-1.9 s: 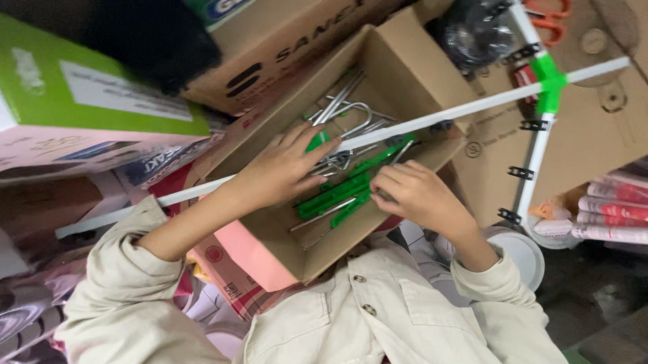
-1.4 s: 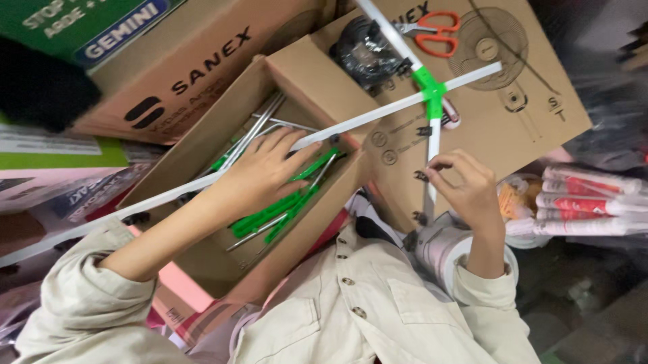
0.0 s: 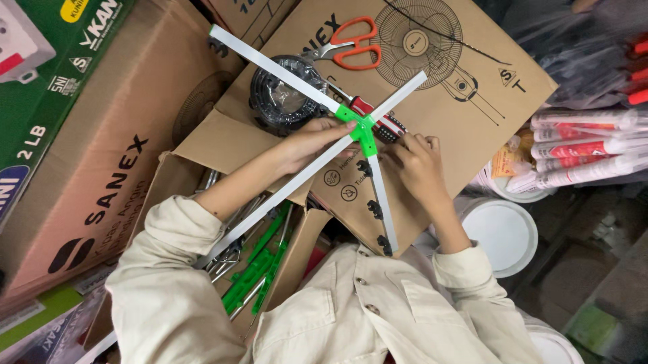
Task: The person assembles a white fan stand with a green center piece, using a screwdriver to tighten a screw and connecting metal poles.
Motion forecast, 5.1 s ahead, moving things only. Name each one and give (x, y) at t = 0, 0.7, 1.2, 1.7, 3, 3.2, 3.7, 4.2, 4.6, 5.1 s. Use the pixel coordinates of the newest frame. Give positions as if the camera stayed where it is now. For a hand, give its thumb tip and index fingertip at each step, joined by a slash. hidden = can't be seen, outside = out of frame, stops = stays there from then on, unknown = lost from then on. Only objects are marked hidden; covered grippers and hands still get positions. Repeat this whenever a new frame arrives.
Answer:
white pole stand with green center piece: (361, 126) (363, 125) (365, 114) (375, 87) (417, 33) (417, 25) (421, 14) (399, 70) (384, 94) (380, 106)
screwdriver with stars-and-stripes handle: (369, 113) (369, 113) (387, 112) (411, 113) (446, 96) (455, 92) (469, 72) (458, 76) (425, 88) (418, 101)
left hand: (351, 124)/(360, 133) (354, 125)/(361, 133) (354, 122)/(361, 122) (367, 100)/(368, 105) (379, 79)/(415, 0) (381, 69)/outside (383, 44)/outside (377, 86)/(408, 50) (372, 110)/(398, 80) (341, 99)/(330, 62)
right hand: (385, 159)/(387, 150) (395, 153)/(399, 135) (398, 131)/(404, 107) (431, 132)/(435, 123) (432, 118)/(430, 108) (439, 115)/(435, 111) (460, 91)/(445, 92) (450, 83)/(440, 83) (399, 105)/(404, 82) (395, 117)/(401, 98)

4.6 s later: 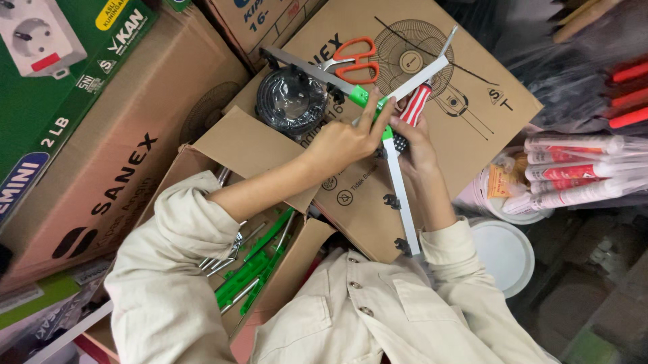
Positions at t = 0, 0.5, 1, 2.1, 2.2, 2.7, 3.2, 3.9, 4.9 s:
white pole stand with green center piece: (377, 108) (373, 120) (371, 122) (373, 127) stops
screwdriver with stars-and-stripes handle: (416, 103) (409, 115) (409, 115) (411, 119) (413, 117) (414, 119) (414, 117) (408, 118) (409, 124)
left hand: (365, 123)/(389, 96) (335, 112)/(325, 78) (346, 102)/(358, 113) (338, 86)/(357, 90) (340, 88)/(359, 89) (344, 89)/(367, 91) (345, 90)/(363, 94) (352, 112)/(342, 96) (356, 115)/(345, 100)
right hand: (391, 119)/(396, 98) (387, 130)/(393, 112) (386, 135)/(389, 111) (386, 140)/(394, 120) (386, 140)/(393, 121) (387, 140)/(395, 121) (387, 139)/(394, 121) (385, 139)/(391, 123) (385, 155)/(397, 133)

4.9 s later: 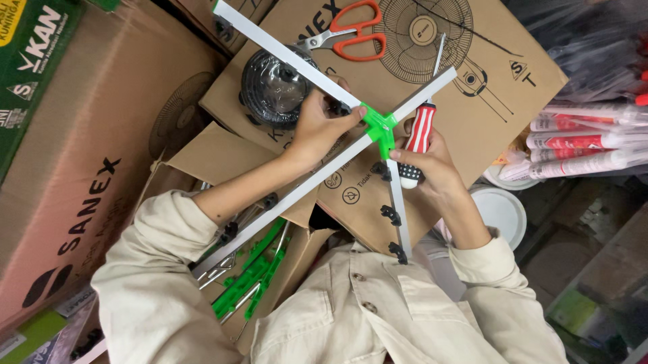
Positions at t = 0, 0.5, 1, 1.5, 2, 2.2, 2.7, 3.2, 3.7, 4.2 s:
white pole stand with green center piece: (380, 126) (381, 128) (390, 111) (386, 111) stops
screwdriver with stars-and-stripes handle: (422, 124) (414, 145) (429, 125) (421, 119) (415, 118) (416, 118) (417, 120) (425, 123) (483, 126) (507, 104)
left hand: (362, 112)/(349, 93) (363, 114)/(350, 96) (370, 92)/(360, 79) (366, 92)/(355, 79) (362, 93)/(350, 76) (362, 94)/(351, 78) (359, 96)/(349, 83) (360, 95)/(349, 81) stops
right hand: (393, 156)/(406, 130) (392, 166)/(397, 146) (406, 148)/(412, 130) (399, 139)/(403, 123) (394, 142)/(398, 121) (395, 142)/(399, 118) (394, 141)/(398, 125) (412, 136)/(410, 122) (473, 155)/(487, 126) (530, 132)/(555, 104)

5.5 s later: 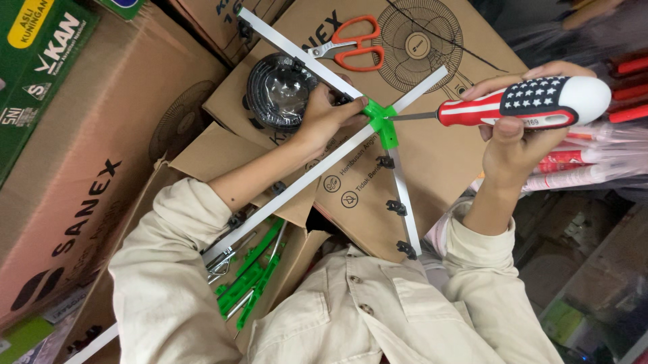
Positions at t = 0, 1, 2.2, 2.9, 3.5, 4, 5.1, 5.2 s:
screwdriver with stars-and-stripes handle: (486, 109) (479, 130) (499, 127) (495, 127) (480, 133) (481, 124) (468, 113) (469, 124)
right hand: (511, 124)/(530, 84) (464, 142)/(539, 98) (567, 157)/(595, 105) (562, 157)/(588, 99) (522, 164)/(568, 101) (523, 138)/(574, 77) (541, 131)/(549, 62) (519, 146)/(552, 86)

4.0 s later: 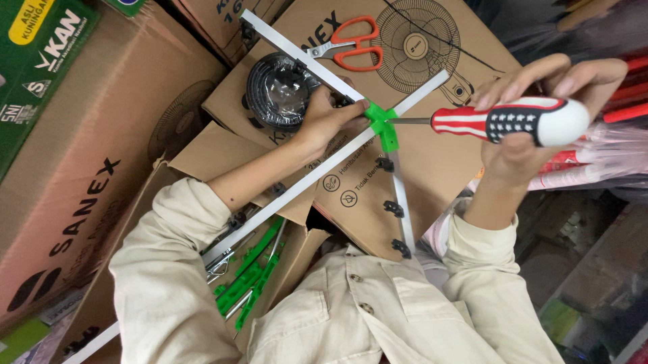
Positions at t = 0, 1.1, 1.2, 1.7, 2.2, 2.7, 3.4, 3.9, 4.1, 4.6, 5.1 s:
screwdriver with stars-and-stripes handle: (474, 121) (461, 111) (462, 121) (461, 112) (463, 113) (453, 117) (543, 119) (439, 96) (432, 96) (429, 105) (427, 131)
left hand: (364, 105)/(353, 94) (364, 106)/(353, 93) (363, 105)/(354, 93) (363, 105)/(353, 94) (362, 105)/(352, 92) (362, 106)/(353, 95) (361, 103)/(352, 93) (361, 105)/(353, 92) (361, 105)/(353, 94) (359, 107)/(354, 99) (362, 102)/(366, 98)
right hand: (514, 134)/(563, 74) (532, 127)/(539, 60) (511, 142)/(543, 84) (531, 133)/(526, 72) (546, 120)/(542, 62) (512, 145)/(532, 57) outside/(627, 116) (417, 105)/(413, 96) (413, 117)/(402, 100) (409, 125)/(401, 107) (392, 138)/(393, 124)

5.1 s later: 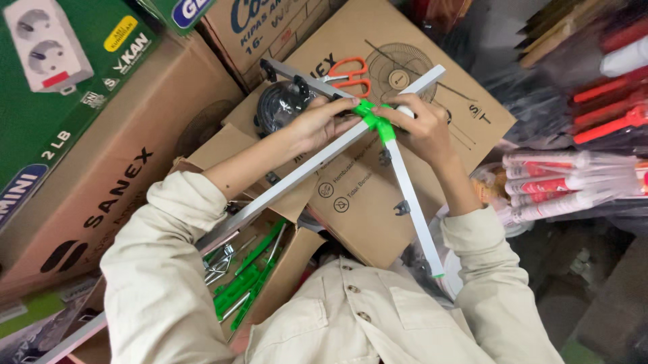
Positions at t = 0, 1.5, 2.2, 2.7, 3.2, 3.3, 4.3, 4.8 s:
white pole stand with green center piece: (374, 118) (398, 76) (375, 90) (363, 112) (363, 113) (364, 111) stops
screwdriver with stars-and-stripes handle: (403, 113) hidden (463, 24) (431, 122) (403, 127) (404, 120) (393, 111) (393, 111)
left hand: (352, 102)/(355, 100) (390, 94)/(388, 82) (371, 98)/(374, 101) (357, 122)/(360, 126) (356, 117)/(355, 121) (356, 115)/(356, 119) stops
right hand: (376, 124)/(374, 108) (406, 85)/(404, 67) (426, 46)/(441, 17) (430, 76)/(432, 86) (394, 110)/(406, 92) (391, 113)/(404, 93) (389, 150)/(381, 141) (382, 158)/(378, 140)

